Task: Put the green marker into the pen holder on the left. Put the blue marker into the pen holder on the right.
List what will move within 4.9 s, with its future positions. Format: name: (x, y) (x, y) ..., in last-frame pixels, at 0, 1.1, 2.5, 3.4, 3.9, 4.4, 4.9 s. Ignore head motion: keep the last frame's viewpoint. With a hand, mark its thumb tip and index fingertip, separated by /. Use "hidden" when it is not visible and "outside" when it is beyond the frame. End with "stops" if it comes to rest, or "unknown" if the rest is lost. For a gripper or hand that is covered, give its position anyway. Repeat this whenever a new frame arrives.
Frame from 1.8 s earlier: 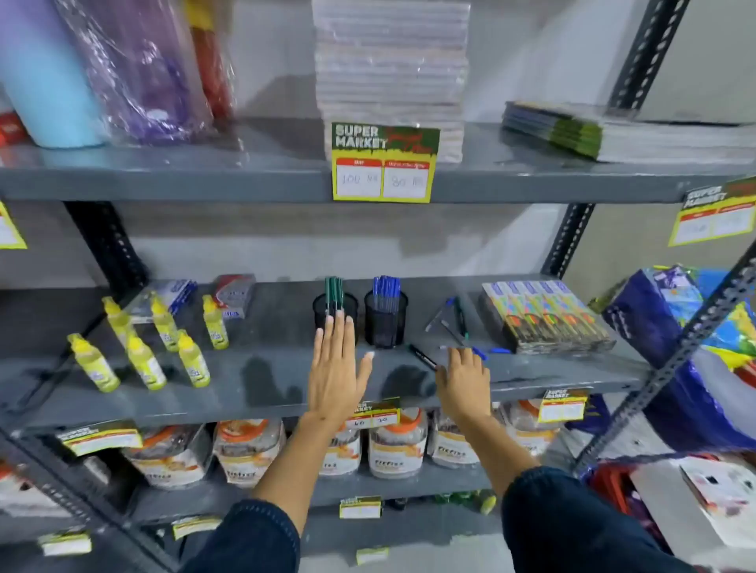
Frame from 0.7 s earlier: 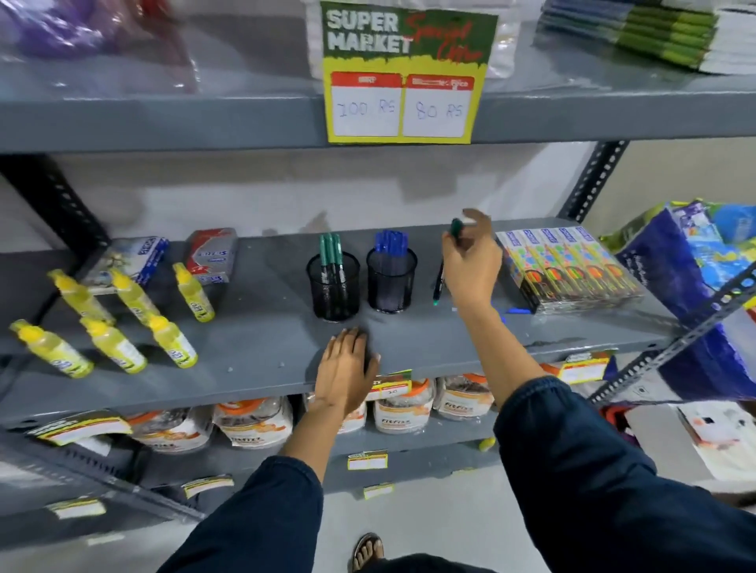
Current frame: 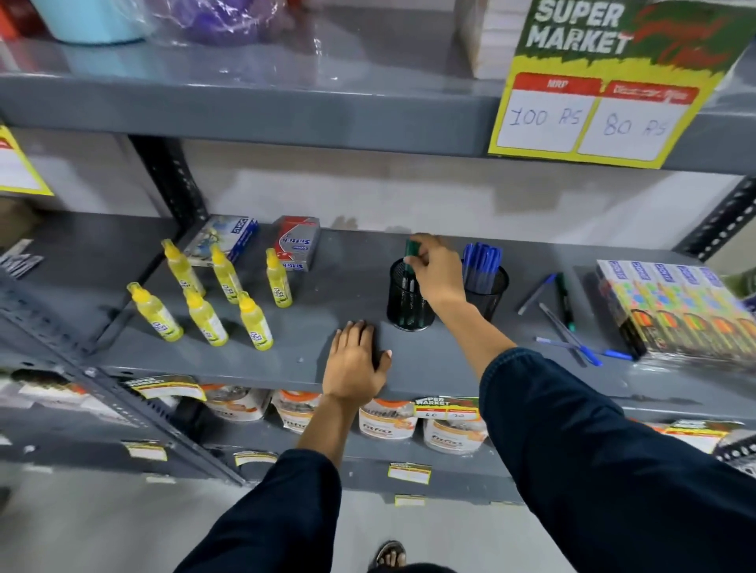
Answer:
blue capped pen: (568, 333) (566, 332) (468, 275) hidden hidden hidden hidden
blue capped pen: (584, 347) (584, 347) (584, 347) (572, 351) (566, 387) (533, 234) (471, 275)
left hand: (387, 352)/(367, 330) (495, 370)/(483, 339) (464, 363)/(446, 347) (488, 364)/(474, 343) (488, 363)/(475, 342) (467, 364)/(453, 344) (467, 372)/(451, 349)
right hand: (410, 257)/(411, 238) (592, 350)/(610, 357) (478, 254)/(478, 243) (578, 344)/(581, 355) (575, 366)/(601, 356) (538, 236)/(565, 197) (477, 271)/(479, 237)

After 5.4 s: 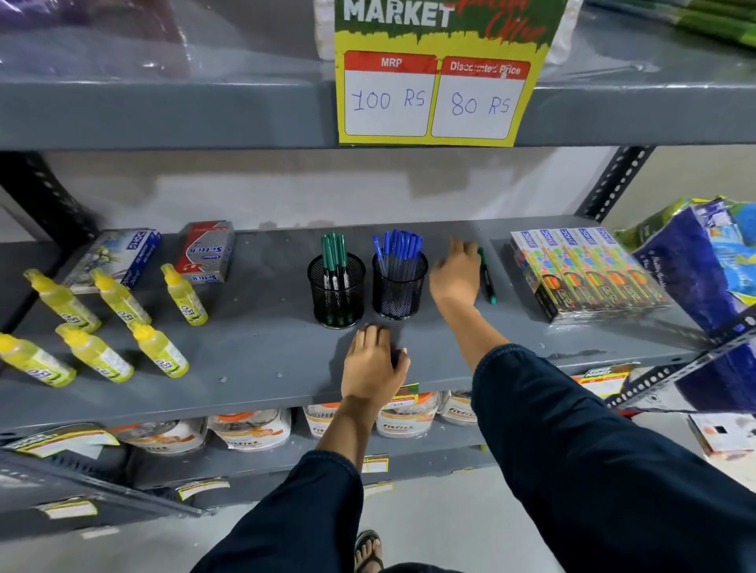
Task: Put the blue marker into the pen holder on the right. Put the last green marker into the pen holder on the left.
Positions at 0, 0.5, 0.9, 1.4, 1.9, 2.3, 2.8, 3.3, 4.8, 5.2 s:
blue capped pen: (457, 281) (454, 290) (438, 313) (456, 258) (392, 264) hidden hidden hidden hidden hidden
green marker: (487, 276) (487, 276) (487, 276) (487, 276) (487, 276) (487, 276) (487, 276) (487, 272) (374, 231) (335, 264)
left hand: (400, 350)/(385, 340) (402, 349)/(385, 330) (401, 350)/(385, 332) (401, 350)/(384, 341) (399, 361)/(384, 342) (399, 357)/(383, 339) (399, 362)/(385, 343) (402, 349)/(385, 330) (318, 357)/(304, 349) (316, 357)/(304, 348)
right hand: (446, 260)/(454, 241) (443, 307)/(447, 313) (438, 315)/(446, 314) (456, 242)/(482, 204) (398, 253)/(388, 215) (372, 249)/(366, 221) (386, 252)/(385, 235) (465, 299)/(487, 281) (372, 230)/(380, 186) (346, 260)/(342, 221)

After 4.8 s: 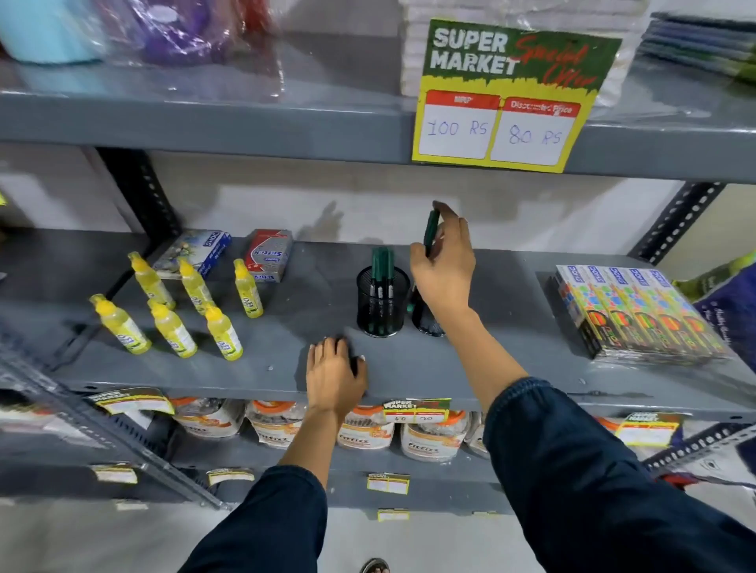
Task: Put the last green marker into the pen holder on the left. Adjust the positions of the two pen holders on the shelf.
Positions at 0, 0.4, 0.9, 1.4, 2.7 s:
green marker: (428, 242) (381, 270) (376, 279) hidden hidden
black mesh holder with green markers: (382, 301) (382, 301) (382, 301) (384, 302) (384, 349)
black mesh holder with blue pens: (428, 307) (428, 307) (428, 307) (437, 300) (460, 369)
left hand: (357, 360)/(344, 351) (356, 359)/(345, 350) (355, 360)/(344, 351) (406, 299)/(355, 261) (406, 358)/(363, 313)
right hand: (422, 245)/(434, 206) (394, 273)/(394, 237) (393, 272)/(391, 236) (421, 302)/(478, 277) (440, 365)/(474, 328)

